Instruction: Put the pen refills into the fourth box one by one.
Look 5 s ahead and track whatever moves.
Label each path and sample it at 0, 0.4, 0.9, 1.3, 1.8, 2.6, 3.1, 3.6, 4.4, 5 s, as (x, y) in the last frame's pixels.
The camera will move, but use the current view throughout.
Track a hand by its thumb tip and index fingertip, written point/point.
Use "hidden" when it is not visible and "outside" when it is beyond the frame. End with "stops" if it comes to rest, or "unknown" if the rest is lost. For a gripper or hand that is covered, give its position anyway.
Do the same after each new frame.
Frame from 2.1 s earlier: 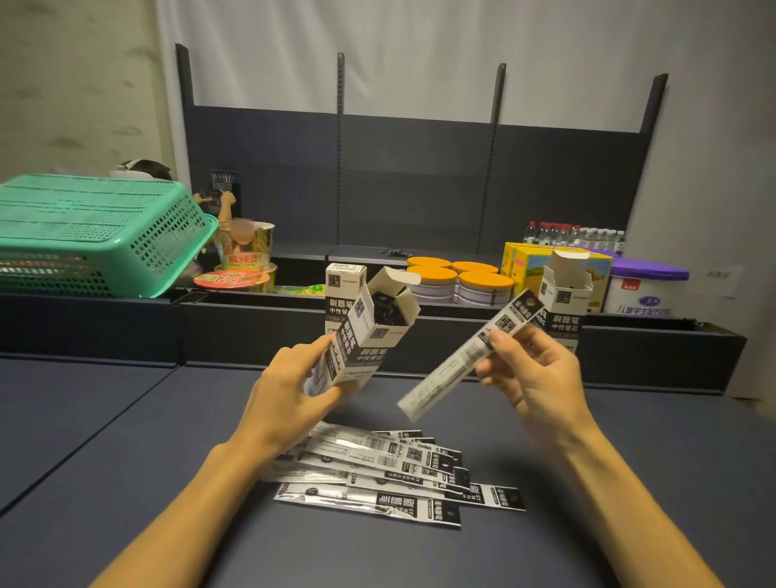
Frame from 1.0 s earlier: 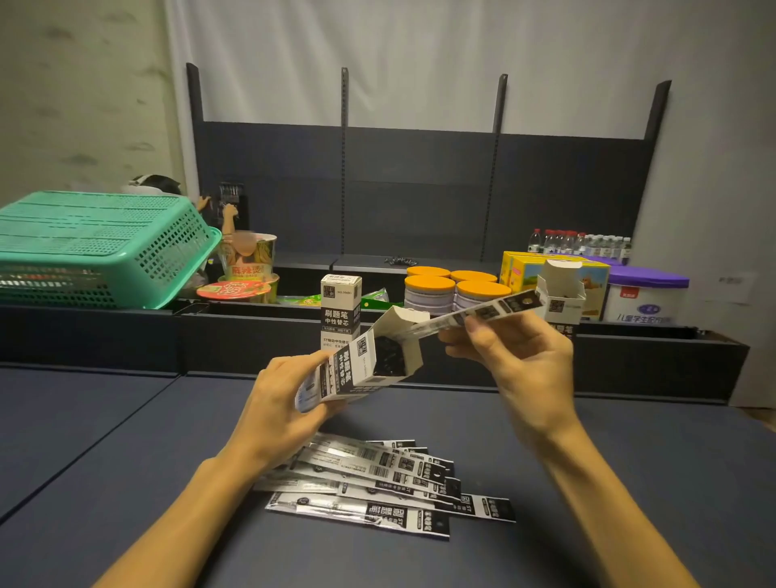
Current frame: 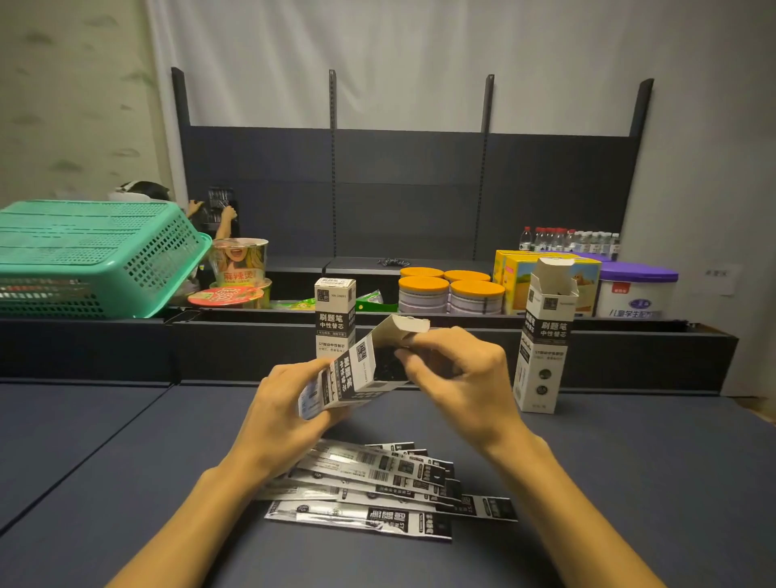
black and white pen refill box: (355, 373) (355, 376) (355, 375) (347, 363) (344, 368) (342, 363) (347, 366) (350, 371) (352, 375) (352, 377)
pen refill in flat sleeve: (373, 459) (373, 459) (373, 459) (373, 459) (367, 464) (415, 388) (475, 307) (413, 322) (384, 341) hidden
left hand: (344, 412)/(336, 355) (347, 413)/(338, 355) (348, 413)/(338, 353) (340, 412)/(323, 357) (338, 414)/(321, 361) (339, 412)/(319, 356) (339, 413)/(322, 357) (340, 414)/(326, 354) (344, 417)/(329, 356) (344, 420)/(331, 360)
right hand: (407, 353)/(401, 338) (402, 357)/(395, 343) (406, 354)/(397, 342) (439, 372)/(433, 370) (399, 473)/(408, 465) (437, 374)/(436, 356) (512, 308)/(499, 295) (437, 321)/(430, 309) (408, 347)/(405, 335) (391, 352)/(388, 341)

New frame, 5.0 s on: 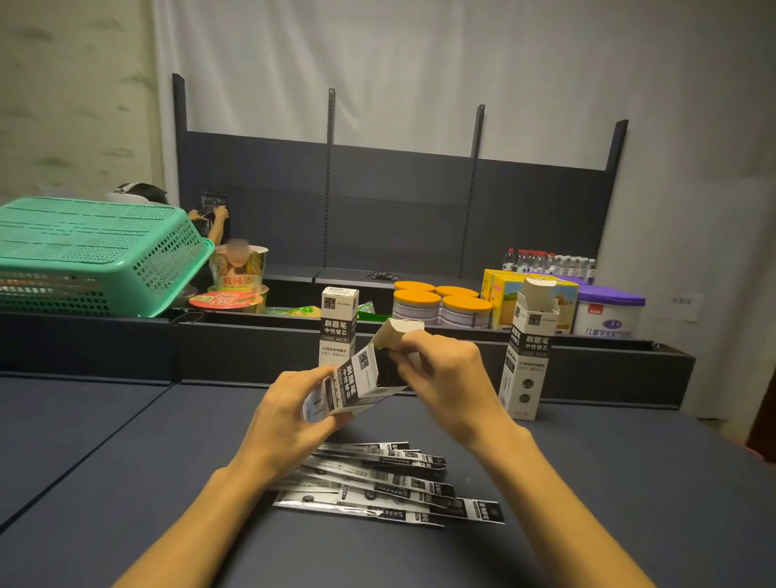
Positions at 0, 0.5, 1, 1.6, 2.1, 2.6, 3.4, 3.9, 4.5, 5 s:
black and white pen refill box: (356, 378) (357, 382) (357, 385) (352, 363) (350, 362) (351, 362) (355, 371) (358, 374) stops
pen refill in flat sleeve: (372, 457) (372, 457) (372, 457) (372, 457) (370, 456) (402, 413) (481, 329) (449, 322) (425, 321) (392, 352)
right hand: (397, 355)/(394, 345) (398, 357)/(395, 357) (391, 372)/(381, 363) (429, 390)/(426, 386) (414, 456)/(412, 457) (424, 415)/(425, 413) (508, 324)/(499, 317) (470, 316)/(465, 308) (447, 316)/(442, 309) (399, 359)/(403, 352)

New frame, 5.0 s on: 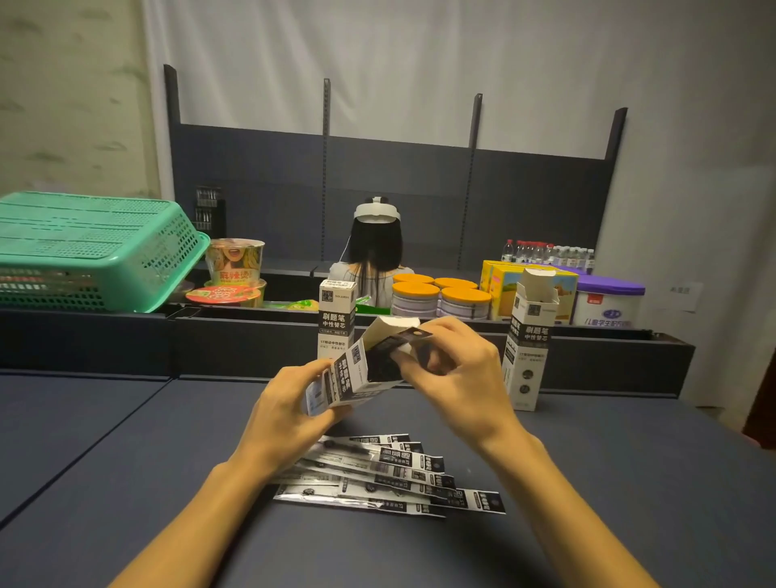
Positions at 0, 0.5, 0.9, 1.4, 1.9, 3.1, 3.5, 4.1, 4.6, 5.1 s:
pen refill in flat sleeve: (372, 453) (372, 453) (372, 453) (372, 453) (372, 453) (372, 453) (372, 453) (372, 453) (374, 452) (451, 349)
right hand: (398, 352)/(402, 344) (388, 356)/(389, 338) (391, 352)/(386, 340) (391, 351)/(385, 343) (392, 357)/(382, 354) (409, 344)/(402, 336) (438, 346)/(427, 338) (406, 469)/(412, 463) (422, 463)/(424, 458) (478, 334)/(474, 324)

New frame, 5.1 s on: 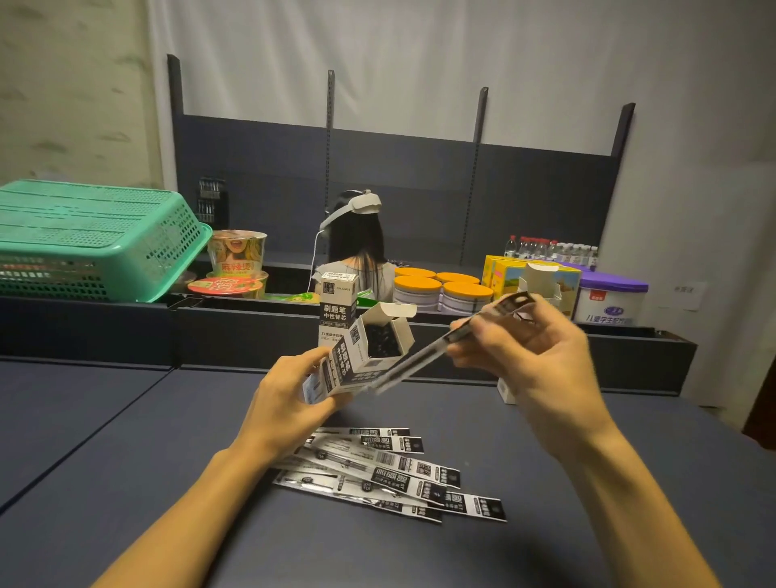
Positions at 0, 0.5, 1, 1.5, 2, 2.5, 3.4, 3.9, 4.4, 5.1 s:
black and white pen refill box: (359, 356) (360, 358) (358, 366) (362, 366) (359, 366) (358, 367) (359, 366) (373, 346) (394, 360) (417, 360)
pen refill in flat sleeve: (451, 341) (437, 309) (395, 332) hidden hidden hidden hidden hidden hidden hidden
left hand: (350, 398)/(337, 344) (351, 402)/(341, 347) (350, 401)/(339, 348) (351, 403)/(342, 348) (352, 405)/(342, 346) (351, 403)/(342, 346) (351, 402)/(340, 346) (367, 391)/(352, 338) (400, 387)/(389, 347) (425, 364)/(402, 297)
right hand: (479, 326)/(475, 317) (474, 298)/(469, 288) (400, 331)/(402, 326) (397, 340)/(391, 332) (390, 344)/(384, 336) (384, 350)/(380, 342) (389, 352)/(372, 338) (441, 325)/(431, 309) (468, 327)/(464, 311) (433, 316)/(435, 295)

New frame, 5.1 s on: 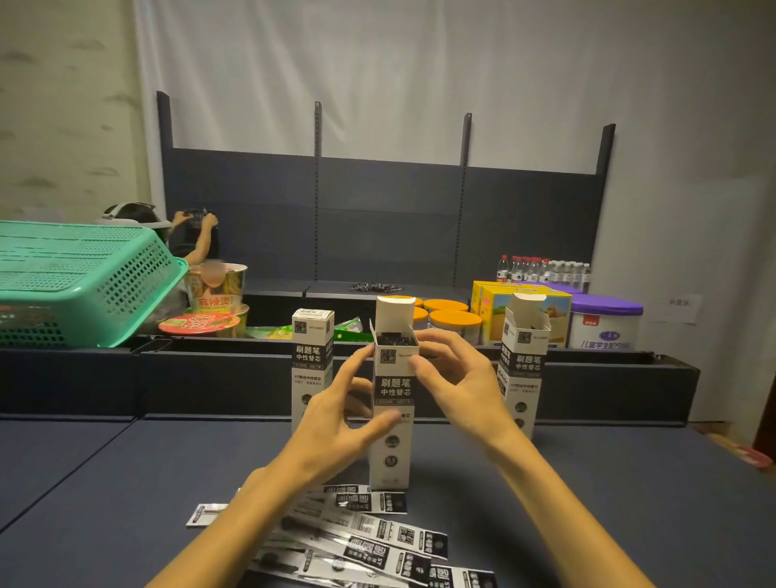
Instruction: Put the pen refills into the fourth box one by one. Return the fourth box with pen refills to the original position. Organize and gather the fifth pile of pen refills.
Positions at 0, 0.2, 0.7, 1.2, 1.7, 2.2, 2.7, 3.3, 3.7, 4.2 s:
black and white pen refill box: (393, 410) (392, 411) (395, 413) (396, 415) (397, 416) (395, 411) (397, 409) (400, 377) stops
left hand: (403, 413)/(375, 338) (387, 375)/(382, 329) (392, 371)/(393, 331) (393, 373)/(380, 325) (392, 374)/(386, 334) (391, 452)/(383, 404) (397, 469)/(384, 433) (402, 430)/(387, 406) (424, 433)/(401, 446) (522, 420)/(491, 389)
right hand: (410, 358)/(411, 334) (411, 357)/(409, 338) (409, 349)/(423, 331) (417, 337)/(405, 326) (412, 346)/(400, 341) (433, 364)/(433, 344) (445, 423)/(444, 391) (507, 456)/(503, 428) (548, 438)/(536, 414) (607, 437)/(591, 416)

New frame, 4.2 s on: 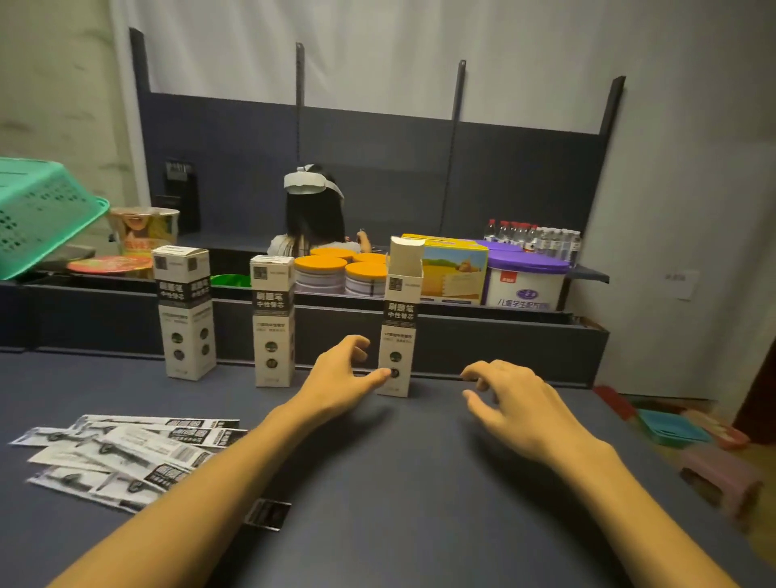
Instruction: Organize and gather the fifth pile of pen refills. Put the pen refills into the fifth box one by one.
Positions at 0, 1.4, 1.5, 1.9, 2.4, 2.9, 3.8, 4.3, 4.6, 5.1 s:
black and white pen refill box: (399, 327) (170, 333) (145, 337) (150, 344) (149, 348) (133, 344) (146, 349) (147, 351) (152, 353) (151, 356)
pen refill in flat sleeve: hidden (174, 433) (174, 433) (174, 433) (154, 414) (202, 338) (187, 337) (160, 348) (178, 356) hidden
left hand: (389, 368)/(372, 338) (137, 375)/(149, 320) (120, 375)/(123, 322) (130, 380)/(115, 330) (124, 381)/(113, 332) (110, 381)/(95, 330) (120, 383)/(108, 333) (122, 385)/(109, 335) (124, 387)/(114, 337) (128, 391)/(119, 336)
right hand: (461, 388)/(457, 367) (258, 380)/(264, 372) (236, 383)/(244, 376) (215, 406)/(221, 407) (195, 420)/(213, 421) (232, 329)/(237, 327) (209, 333)/(215, 336) (201, 345)/(211, 325) (198, 358)/(187, 348) (195, 375)/(181, 371)

